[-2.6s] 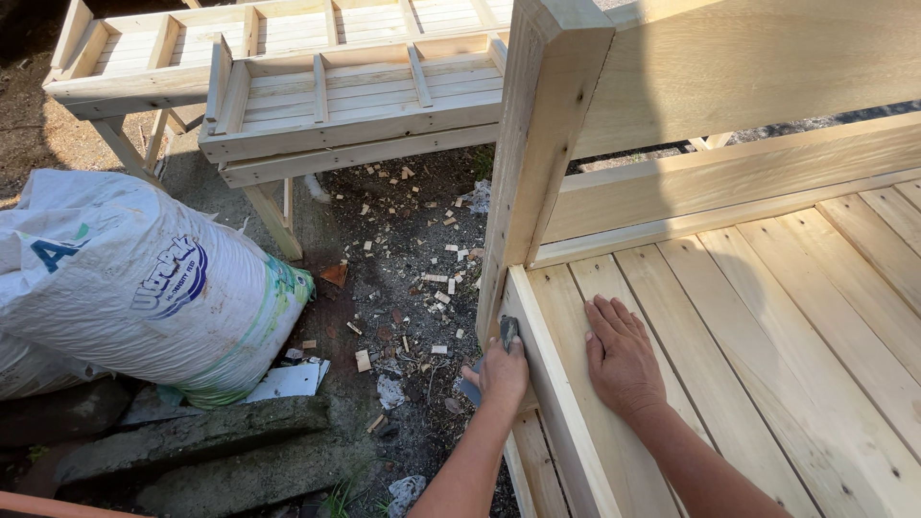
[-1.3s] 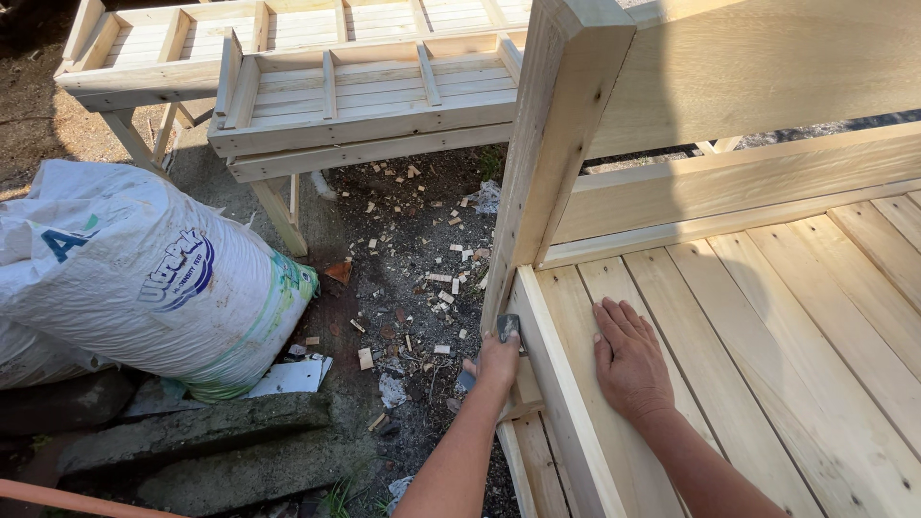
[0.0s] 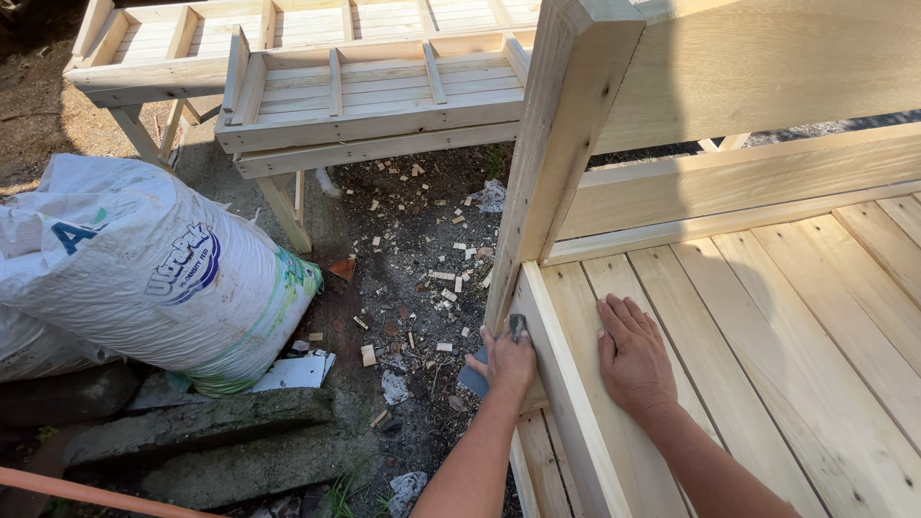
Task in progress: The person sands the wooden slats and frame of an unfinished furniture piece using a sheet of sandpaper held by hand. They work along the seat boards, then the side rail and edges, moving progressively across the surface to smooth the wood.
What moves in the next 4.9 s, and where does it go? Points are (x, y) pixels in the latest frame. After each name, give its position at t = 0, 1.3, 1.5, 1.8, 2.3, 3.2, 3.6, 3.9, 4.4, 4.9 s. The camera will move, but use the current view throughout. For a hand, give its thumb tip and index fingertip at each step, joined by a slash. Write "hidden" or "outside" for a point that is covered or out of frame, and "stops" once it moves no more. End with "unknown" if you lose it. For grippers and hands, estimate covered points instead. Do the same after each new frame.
gray sandpaper sheet: (492, 357) (506, 336) (505, 319) (505, 317) (507, 325) (519, 334) (530, 350) (509, 329) (522, 318) (552, 355)
left hand: (523, 336)/(511, 323) (516, 317)/(509, 328) (513, 309)/(508, 323) (513, 313)/(507, 320) (516, 318)/(507, 336) (529, 339)/(521, 354) (540, 353)/(536, 350) (526, 312)/(544, 318) (578, 338)/(567, 299) (605, 390)/(591, 346)
right hand: (605, 330)/(603, 300) (600, 334)/(602, 302) (600, 334)/(601, 303) (598, 335)/(600, 304) (599, 336)/(601, 305) (601, 333)/(602, 303) (599, 333)/(601, 302) (600, 332)/(600, 302) (623, 345)/(617, 319) (669, 375)/(662, 350)

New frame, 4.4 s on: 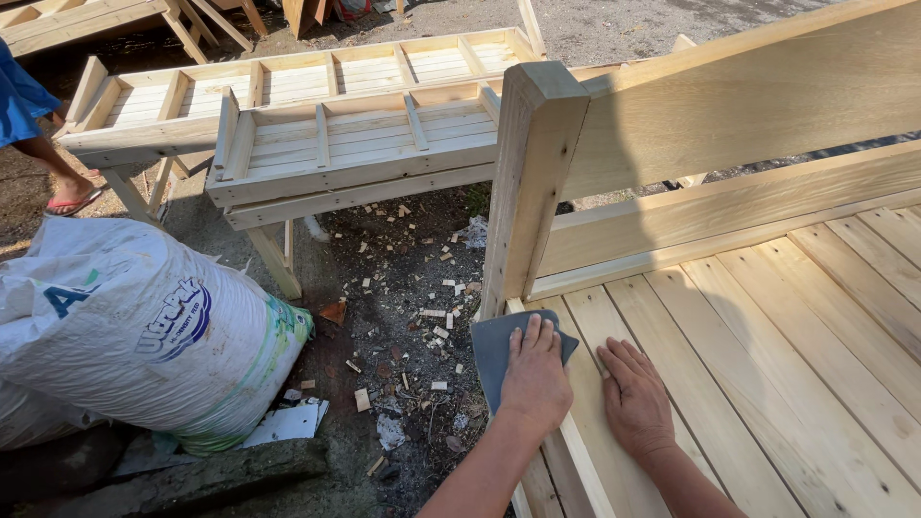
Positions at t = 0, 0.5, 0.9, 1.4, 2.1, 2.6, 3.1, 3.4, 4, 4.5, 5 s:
gray sandpaper sheet: (512, 353) (543, 387) (520, 356) (523, 368) (564, 475) (543, 420) (536, 376) (520, 331) (627, 379) (672, 395) (629, 366)
left hand: (566, 369)/(553, 331) (596, 419)/(580, 375) (579, 377)/(566, 343) (583, 382)/(566, 344) (635, 508)/(612, 449) (604, 446)/(583, 401) (587, 404)/(573, 363) (570, 357)/(561, 325) (640, 406)/(653, 402) (603, 343)/(606, 296) (559, 330)/(562, 321)
right hand: (610, 372)/(602, 348) (656, 400)/(648, 376) (673, 426)/(662, 398) (691, 456)/(673, 424) (670, 455)/(660, 414) (672, 461)/(662, 417) (671, 442)/(661, 401) (668, 417)/(660, 378) (649, 412)/(665, 357) (687, 449)/(679, 390) (606, 408)/(605, 373)

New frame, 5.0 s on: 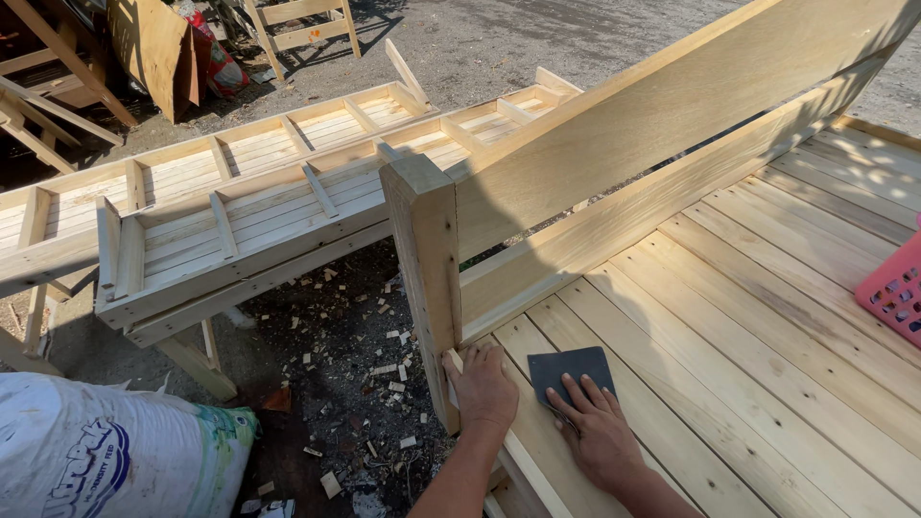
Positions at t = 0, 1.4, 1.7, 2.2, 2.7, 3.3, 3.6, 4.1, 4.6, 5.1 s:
gray sandpaper sheet: (570, 383) (547, 409) (533, 376) (535, 378) (556, 409) (552, 412) (607, 492) (566, 445) (552, 375) (546, 358)
left hand: (501, 367)/(502, 357) (491, 351)/(490, 334) (495, 349)/(488, 331) (500, 350)/(490, 329) (504, 352)/(498, 342) (511, 354)/(505, 346) (514, 353)/(510, 341) (508, 349)/(507, 338) (509, 350)/(507, 339) (507, 352)/(506, 348)
right hand: (560, 429)/(551, 395) (537, 459)/(519, 414) (513, 424)/(502, 385) (517, 425)/(506, 389) (549, 462)/(536, 418) (550, 466)/(528, 429) outside/(573, 507) (575, 504)/(539, 460) (531, 416)/(532, 373) (526, 402)/(525, 360)

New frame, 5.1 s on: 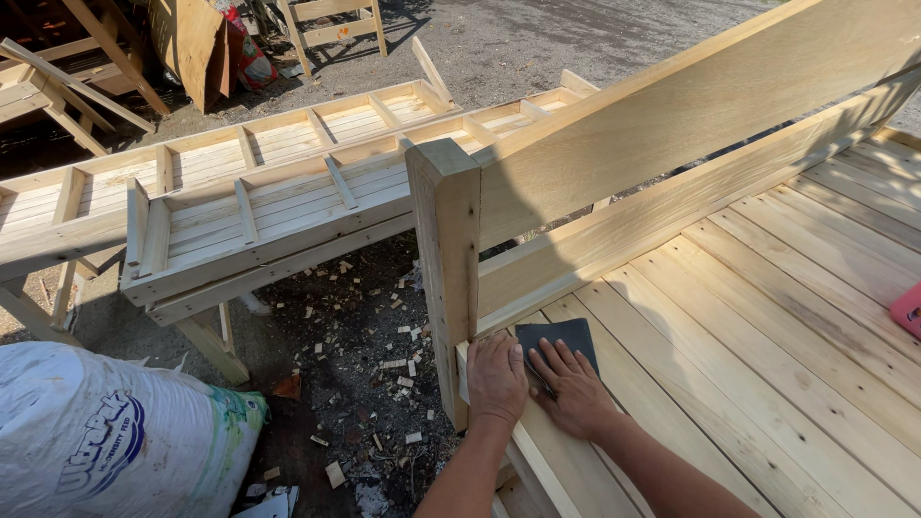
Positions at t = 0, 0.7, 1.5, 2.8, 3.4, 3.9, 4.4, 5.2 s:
gray sandpaper sheet: (557, 353) (585, 369) (601, 368) (626, 335) (676, 358) (721, 389) (749, 415) (758, 415)
left hand: (518, 342)/(518, 339) (527, 350)/(524, 353) (529, 356)/(525, 359) (550, 382)/(533, 372) (619, 350)/(614, 320) (623, 353)/(622, 315) (660, 377)/(661, 339) (745, 349)/(741, 362)
right hand: (534, 394)/(536, 353) (567, 404)/(565, 366) (574, 400)/(575, 360) (594, 359)/(601, 326) (640, 380)/(649, 348) (677, 401)/(694, 372) (704, 422)/(718, 396) (830, 418)/(785, 401)

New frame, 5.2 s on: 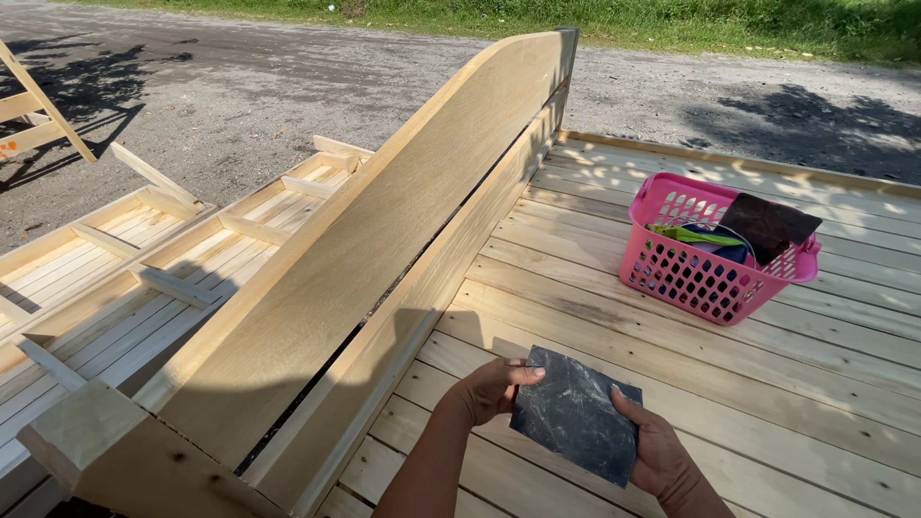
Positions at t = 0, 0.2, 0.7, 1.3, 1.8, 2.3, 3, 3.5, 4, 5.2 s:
gray sandpaper sheet: (576, 413) (585, 409) (527, 418) (525, 391) (465, 361) (500, 350) (484, 328) (477, 323) (499, 326) (486, 332)
left hand: (542, 365)/(547, 370) (573, 385)/(562, 373) (541, 463)/(549, 421) (547, 433)/(550, 395) (480, 401)/(475, 361) (502, 378)/(515, 349) (506, 356)/(502, 326) (495, 349)/(493, 320) (513, 357)/(515, 328) (505, 366)/(503, 334)
right hand: (616, 389)/(587, 389) (629, 382)/(600, 384) (609, 421)/(623, 388) (621, 422)/(629, 394) (619, 428)/(632, 397) (628, 435)/(641, 402) (620, 422)/(636, 389) (623, 420)/(643, 390) stops

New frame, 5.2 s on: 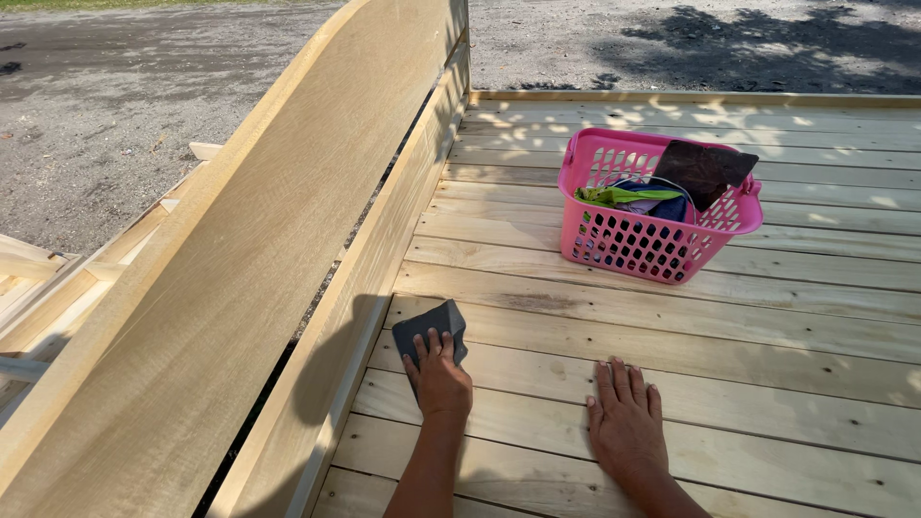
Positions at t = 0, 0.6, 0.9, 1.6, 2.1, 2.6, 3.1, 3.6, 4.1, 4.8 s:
gray sandpaper sheet: (429, 337) (445, 351) (522, 385) (485, 333) (485, 295) (429, 290) (429, 279) (439, 271) (472, 266) (436, 267)
pink plastic basket with supplies: (655, 207) (655, 207) (655, 207) (655, 207) (655, 207) (655, 207) (659, 209) (643, 201) (608, 183) (608, 183)
left hand: (457, 369)/(448, 333) (464, 384)/(461, 351) (514, 432)/(533, 396) (490, 356)/(495, 328) (510, 317)/(499, 285) (458, 306)/(442, 275) (458, 298)/(449, 263) (458, 297)/(453, 261) (489, 290)/(492, 259) (463, 282)/(454, 253)
right hand: (591, 400)/(603, 364) (611, 390)/(610, 359) (647, 387)/(648, 355) (631, 399)/(636, 366) (617, 386)/(627, 356) (672, 342)/(719, 311) (646, 319)/(689, 280) (636, 300)/(689, 263) (644, 307)/(655, 282) (648, 330)/(675, 305)

